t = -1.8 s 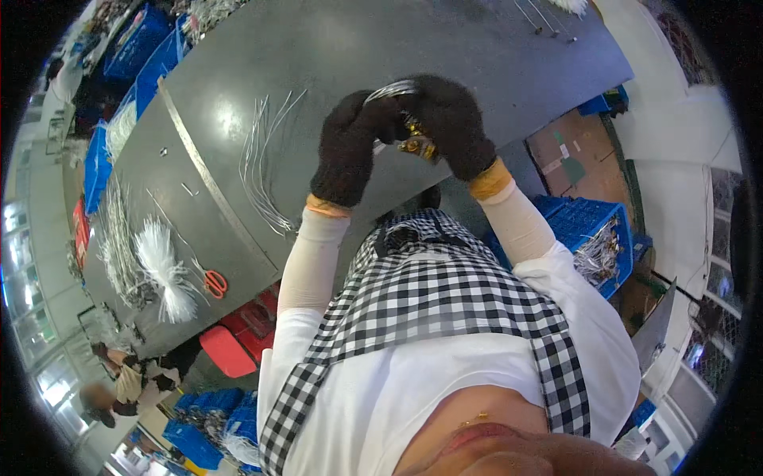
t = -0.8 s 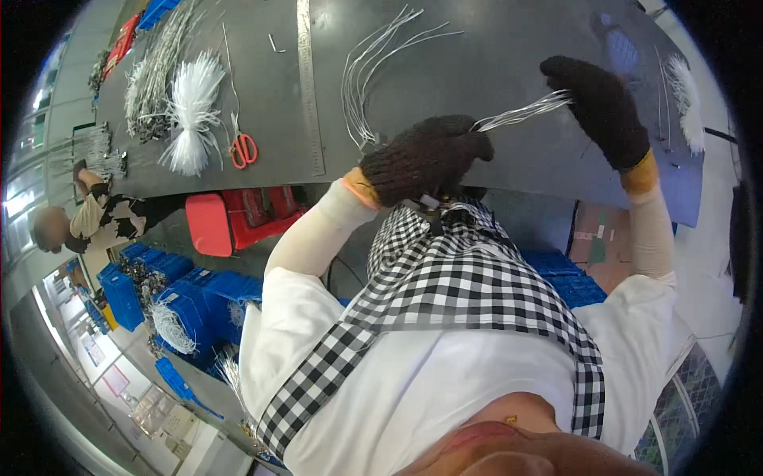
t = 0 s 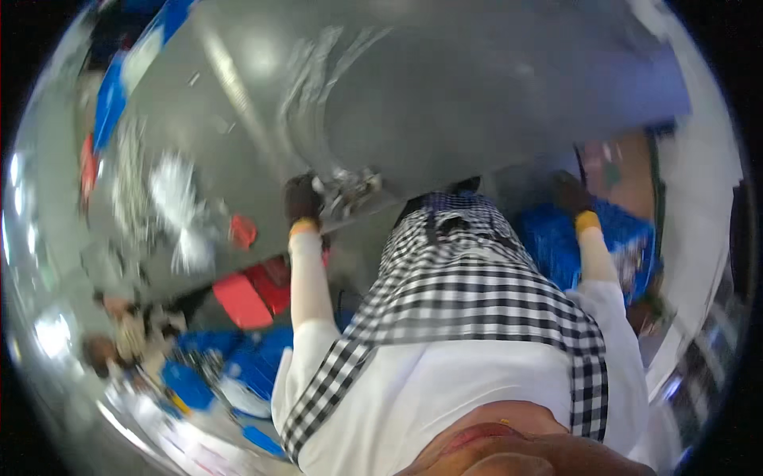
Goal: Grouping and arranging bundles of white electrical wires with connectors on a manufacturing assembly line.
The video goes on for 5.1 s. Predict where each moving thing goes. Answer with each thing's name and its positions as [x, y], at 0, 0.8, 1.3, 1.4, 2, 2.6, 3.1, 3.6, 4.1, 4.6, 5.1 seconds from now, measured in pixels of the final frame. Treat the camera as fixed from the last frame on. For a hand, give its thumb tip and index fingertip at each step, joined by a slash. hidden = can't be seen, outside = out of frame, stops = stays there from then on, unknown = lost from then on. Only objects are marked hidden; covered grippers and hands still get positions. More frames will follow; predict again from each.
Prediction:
white wire bundle with metal connectors: [293, 119] hidden hidden hidden hidden hidden hidden hidden [286, 151] stops
white wire bundle with metal connectors: hidden hidden hidden hidden hidden [566, 359] [593, 360] [586, 319] [503, 242] [490, 118] [453, 119]
white wire bundle with metal connectors: hidden hidden hidden hidden hidden [572, 367] [598, 374] [598, 340] [526, 275] [512, 132] [553, 59]
left hand: [313, 187]/[315, 175] [526, 228]/[533, 226] [562, 235]/[561, 236] [569, 246]/[569, 247] [548, 287]/[545, 282] [563, 306]/[564, 301] [594, 342]/[608, 334] [584, 324]/[596, 303] [510, 245]/[509, 235] [516, 134]/[495, 107] [449, 138]/[441, 120]
right hand: [551, 187]/[548, 179] [482, 303]/[484, 300] [520, 338]/[522, 336] [530, 339]/[531, 339] [549, 324]/[553, 320] [560, 361]/[561, 359] [588, 365]/[593, 359] [584, 320]/[583, 312] [528, 281]/[528, 265] [506, 150]/[499, 129] [549, 68]/[540, 59]

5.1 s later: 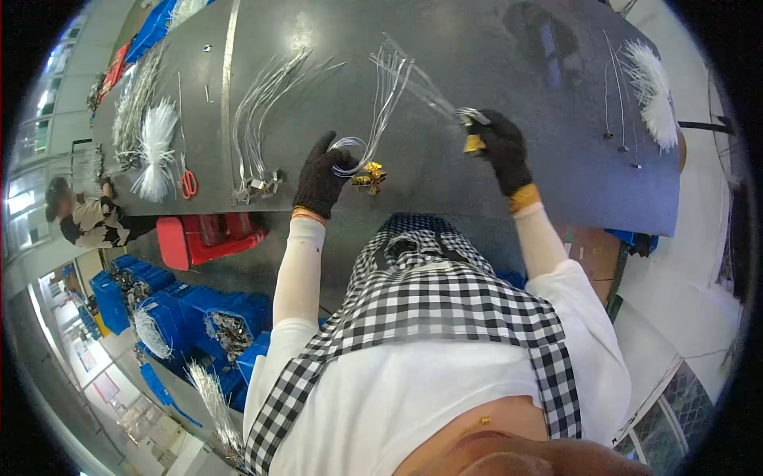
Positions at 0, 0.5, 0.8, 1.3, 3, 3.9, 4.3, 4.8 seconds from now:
white wire bundle with metal connectors: [358, 155] [318, 137] [322, 131] [270, 238] [253, 168] [229, 154] [248, 113] [248, 113]
white wire bundle with metal connectors: [467, 119] [497, 149] [444, 127] [444, 127] [444, 127] [444, 127] [444, 127] [503, 128]
left hand: [347, 169]/[345, 152] [322, 140]/[312, 127] [351, 157]/[355, 138] [293, 231]/[276, 212] [282, 182]/[284, 177] [245, 169]/[252, 161] [246, 151]/[241, 145] [359, 138]/[359, 118]
right hand: [472, 130]/[468, 120] [499, 171]/[498, 158] [349, 154]/[344, 134] [305, 215]/[296, 214] [286, 166]/[275, 163] [411, 73]/[402, 67] [533, 182]/[538, 178] [495, 166]/[507, 147]

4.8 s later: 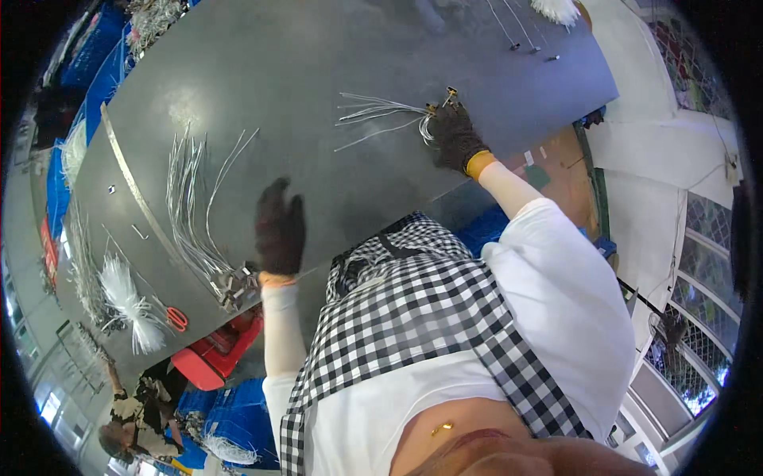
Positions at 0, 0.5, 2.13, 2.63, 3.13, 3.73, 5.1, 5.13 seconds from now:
white wire bundle with metal connectors: [427, 119] [417, 155] [258, 386] [232, 408] [210, 350] [175, 271] hidden hidden
left hand: [297, 200]/[286, 182] [403, 162]/[396, 124] [300, 310]/[292, 301] [289, 296]/[283, 286] [243, 317]/[250, 313] [211, 269]/[210, 268] [505, 252]/[509, 254] [508, 255]/[512, 258]
right hand: [431, 141]/[433, 117] [398, 151]/[390, 144] [286, 311]/[286, 306] [269, 272]/[259, 269] outside [355, 195]/[352, 187] [586, 290]/[584, 283] [587, 288]/[585, 281]

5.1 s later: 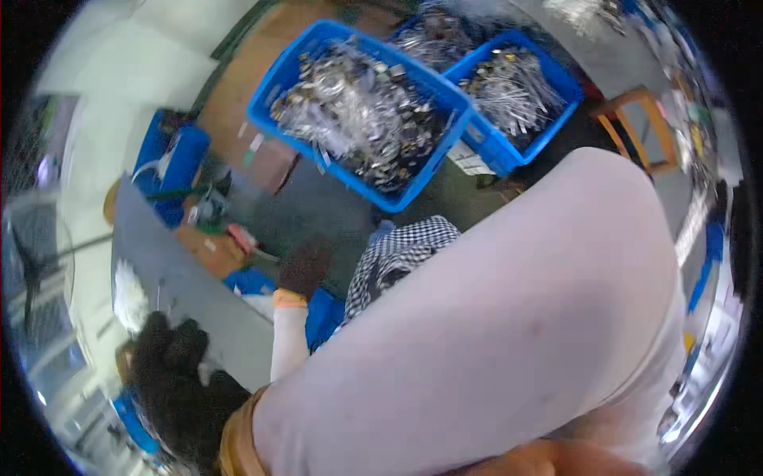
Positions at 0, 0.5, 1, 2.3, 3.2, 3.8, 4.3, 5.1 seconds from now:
small coiled white wire bundle: hidden hidden hidden [555, 48] [450, 60] [299, 432] [323, 438] [333, 447]
coiled white wire bundle with connectors: hidden hidden hidden [554, 67] [442, 95] [309, 405] [333, 413] [344, 423]
white wire bundle with metal connectors: hidden hidden hidden [550, 65] [434, 108] [317, 409] [337, 416] [349, 426]
left hand: [318, 264]/[320, 251] [349, 202]/[355, 189] [408, 171]/[408, 158] [414, 181]/[406, 175] [450, 164]/[426, 155] [343, 410]/[335, 405] [343, 416]/[342, 417] [350, 420]/[351, 419]
right hand: [241, 358]/[239, 346] [303, 237]/[303, 226] [469, 155]/[466, 149] [560, 72]/[564, 67] [462, 82]/[447, 79] [295, 404]/[291, 404] [333, 407]/[326, 407] [337, 424]/[331, 422]

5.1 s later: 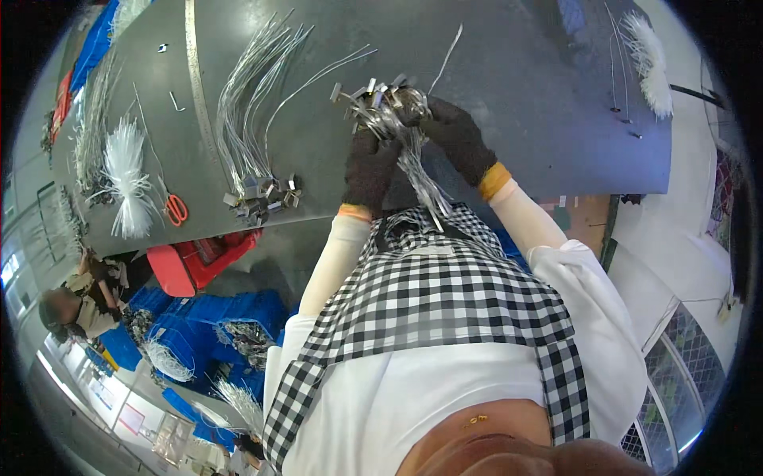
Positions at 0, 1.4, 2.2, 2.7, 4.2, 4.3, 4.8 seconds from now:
small coiled white wire bundle: [408, 109] [561, 130] stops
coiled white wire bundle with connectors: [397, 125] [399, 123] [407, 115] [412, 119] [415, 118] [413, 118] [404, 119]
white wire bundle with metal connectors: [383, 123] [392, 124] [396, 121] [402, 124] [403, 124] [402, 125] [392, 123]
left hand: [398, 145]/[386, 129] [415, 148]/[401, 135] [326, 136]/[324, 128] [416, 159]/[423, 141] [430, 181]/[436, 165] [421, 173]/[421, 153] [415, 134]/[384, 103]
right hand: [417, 129]/[411, 104] [452, 130]/[450, 108] [410, 122]/[410, 100] [414, 128]/[414, 98] [410, 123]/[407, 90] [409, 118]/[410, 90] [408, 135]/[399, 97]

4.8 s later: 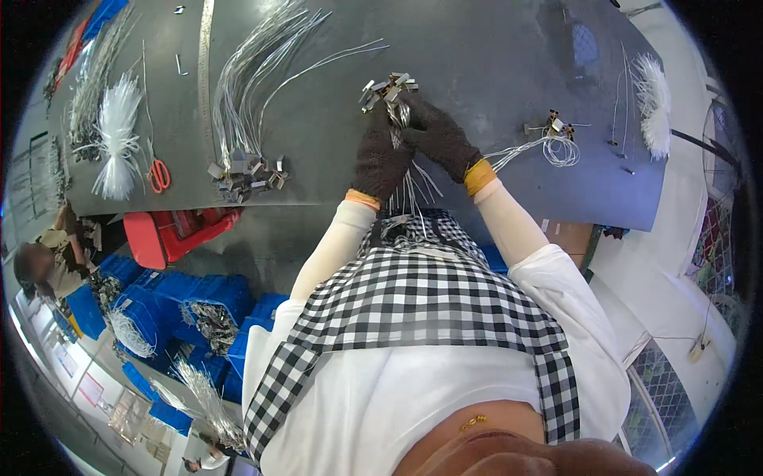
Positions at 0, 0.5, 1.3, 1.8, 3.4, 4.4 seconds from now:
coiled white wire bundle with connectors: [403, 119] [406, 113] [523, 117] [529, 134] stops
white wire bundle with metal connectors: [392, 119] [394, 112] [337, 104] [392, 109] [357, 196] [274, 176]
left hand: [413, 134]/[388, 97] [413, 119]/[396, 88] [326, 116]/[318, 102] [401, 124]/[396, 96] [364, 191]/[343, 175] [309, 202]/[319, 196]
right hand: [405, 133]/[403, 95] [410, 116]/[410, 93] [534, 119]/[537, 108] [398, 120]/[392, 98] [368, 178]/[348, 177] [330, 179]/[324, 174]

